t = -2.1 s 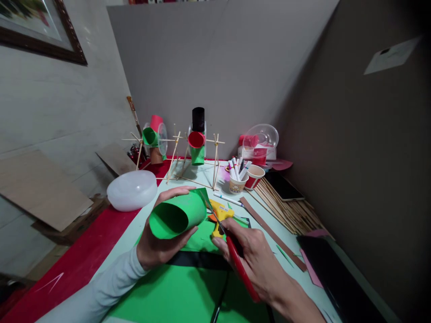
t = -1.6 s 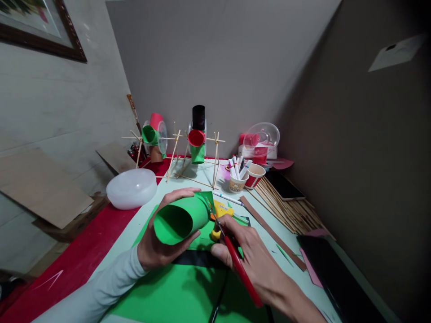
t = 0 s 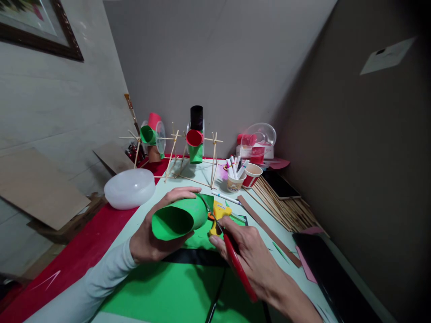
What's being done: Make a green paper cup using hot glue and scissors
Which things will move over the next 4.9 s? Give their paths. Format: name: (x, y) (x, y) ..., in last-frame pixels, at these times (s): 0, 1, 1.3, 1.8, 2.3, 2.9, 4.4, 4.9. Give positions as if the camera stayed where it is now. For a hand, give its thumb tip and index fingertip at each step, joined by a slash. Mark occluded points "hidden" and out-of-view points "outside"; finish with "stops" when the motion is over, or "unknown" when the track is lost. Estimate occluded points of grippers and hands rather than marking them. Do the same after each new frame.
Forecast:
green paper cup: (179, 219) (178, 210) (178, 211) (177, 209) (168, 201) (190, 213) stops
red-handled scissors: (226, 240) (226, 238) (225, 238) (228, 238) (232, 227) (232, 227) (232, 271) (232, 239)
green paper scrap: (209, 201) (209, 200) (210, 201) (209, 201) (218, 192) (228, 190) (176, 228) hidden
left hand: (194, 231)/(195, 198) (186, 227)/(192, 191) (186, 228)/(192, 194) (186, 227)/(191, 194) (178, 224)/(184, 185) (184, 236)/(195, 204) (173, 224)/(178, 229) (86, 255)/(99, 265)
right hand: (210, 237)/(226, 245) (208, 238)/(224, 242) (207, 239)/(221, 241) (212, 234)/(224, 243) (221, 225)/(221, 237) (237, 213)/(218, 229) (249, 253)/(214, 309) (238, 226)/(215, 245)

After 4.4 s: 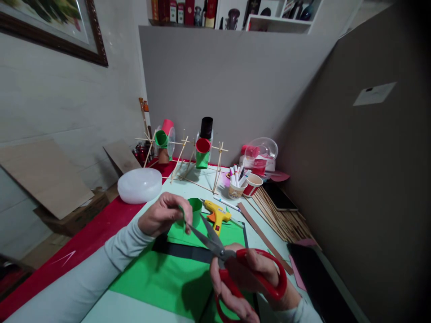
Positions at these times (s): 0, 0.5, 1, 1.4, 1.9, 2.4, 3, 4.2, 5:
red-handled scissors: (230, 260) (231, 235) (234, 226) (235, 225) (233, 227) stops
green paper scrap: (186, 220) hidden hidden hidden hidden (182, 200) (168, 197) (159, 191) (151, 206)
left hand: (185, 215)/(187, 221) (125, 227)/(126, 240) (176, 207)/(179, 202) (177, 200)/(179, 196) (174, 201)/(174, 199) (167, 202)/(163, 194) (160, 182)/(159, 180) (157, 175)/(154, 170) (145, 193)/(151, 191)
right hand: (245, 245)/(212, 292) (238, 224)/(217, 239) (238, 217)/(221, 229) (239, 215)/(221, 227) (236, 216)/(219, 229) (232, 216)/(216, 229) (231, 217)/(215, 231) stops

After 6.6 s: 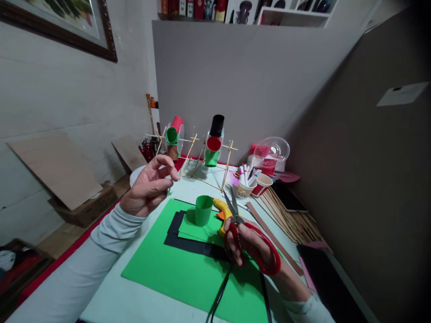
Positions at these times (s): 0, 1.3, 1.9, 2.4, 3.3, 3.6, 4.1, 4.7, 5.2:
green paper cup: (203, 210) (203, 206) (215, 228) (218, 228) (208, 208) (212, 214) stops
red-handled scissors: (241, 229) (249, 220) (252, 218) (255, 217) (236, 232) (236, 233) (236, 232) (237, 232) (239, 231)
left hand: (176, 180)/(170, 169) (198, 195)/(196, 195) (205, 218)/(207, 215) (216, 224)/(225, 205) (203, 208)/(212, 188) (206, 215)/(215, 192) (210, 220)/(218, 195) (210, 217)/(218, 194) (207, 214)/(218, 192)
right hand: (240, 223)/(227, 231) (240, 216)/(235, 219) (233, 223)/(240, 210) (238, 219)/(244, 206) (224, 228)/(226, 224) (224, 230)/(226, 223) (224, 229)/(226, 223) (226, 227)/(228, 229) (229, 227)/(234, 232)

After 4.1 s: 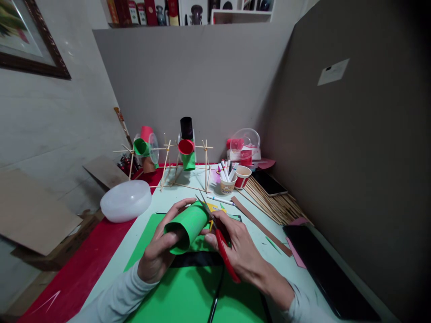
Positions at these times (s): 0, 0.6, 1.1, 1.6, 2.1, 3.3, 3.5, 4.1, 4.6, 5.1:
green paper cup: (187, 227) (185, 226) (186, 225) (182, 225) (179, 228) (194, 246) (194, 244) (200, 228) (203, 233) (203, 246)
red-handled scissors: (218, 234) (220, 233) (222, 232) (222, 232) (222, 235) (228, 217) (228, 216) (240, 210) (237, 210) (230, 213)
left hand: (181, 232)/(192, 201) (181, 229)/(192, 200) (179, 226)/(192, 198) (180, 224)/(189, 193) (174, 227)/(186, 191) (190, 250)/(203, 205) (194, 248)/(203, 205) (187, 237)/(194, 193) (202, 250)/(197, 196) (205, 260)/(206, 205)
right hand: (206, 234)/(208, 227) (207, 232)/(211, 233) (211, 230)/(217, 234) (214, 230)/(221, 239) (216, 232)/(223, 241) (208, 228)/(218, 210) (209, 229)/(220, 211) (218, 215)/(229, 203) (218, 215)/(226, 202) (212, 222)/(221, 209)

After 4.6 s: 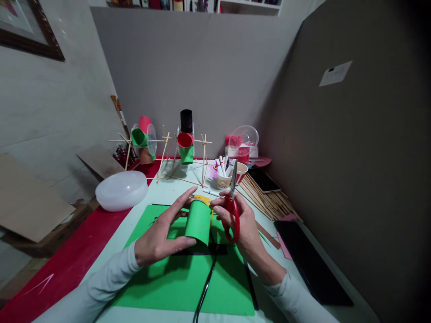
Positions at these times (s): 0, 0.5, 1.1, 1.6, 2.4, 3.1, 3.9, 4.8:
green paper cup: (198, 223) (197, 235) (188, 213) (183, 206) (188, 213) (188, 212) (185, 212) (175, 215)
red-handled scissors: (232, 203) (225, 205) (230, 203) (217, 223) (217, 222) (218, 222) (220, 222) (217, 227)
left hand: (196, 239)/(194, 188) (199, 248)/(202, 196) (184, 219)/(189, 187) (179, 214)/(186, 186) (185, 222)/(193, 191) (183, 222)/(192, 191) (179, 221)/(190, 189) (168, 220)/(183, 185)
right hand: (213, 207)/(222, 196) (207, 213)/(216, 202) (212, 207)/(220, 201) (203, 221)/(209, 217) (204, 221)/(211, 219) (205, 221)/(212, 224) (207, 219)/(217, 226) (208, 222)/(217, 231)

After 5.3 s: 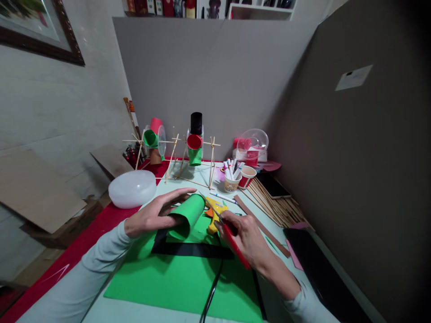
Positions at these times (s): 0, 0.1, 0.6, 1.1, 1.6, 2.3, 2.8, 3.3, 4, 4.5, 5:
green paper cup: (186, 215) (186, 215) (183, 211) (194, 223) (195, 227) (194, 223) (197, 234) (202, 235) (197, 221) (190, 215) hidden
red-handled scissors: (226, 228) (226, 228) (236, 210) (226, 231) (226, 230) (227, 229) (242, 210) (237, 212) (238, 211) (227, 230) (226, 229)
left hand: (180, 221)/(196, 191) (179, 222)/(196, 192) (174, 216)/(194, 186) (192, 232)/(202, 195) (193, 237)/(202, 199) (188, 233)/(202, 196) (193, 239)/(204, 202) (194, 242)/(210, 203) (198, 222)/(203, 197) (190, 220)/(196, 191) unknown
right hand: (217, 223)/(224, 235) (217, 222)/(225, 234) (222, 210)/(226, 212) (206, 239)/(214, 215) (208, 233)/(217, 219) (213, 225)/(224, 232) (221, 212)/(230, 204) (217, 217)/(227, 207) (221, 212)/(226, 209) (212, 231)/(216, 222) (211, 229)/(216, 222)

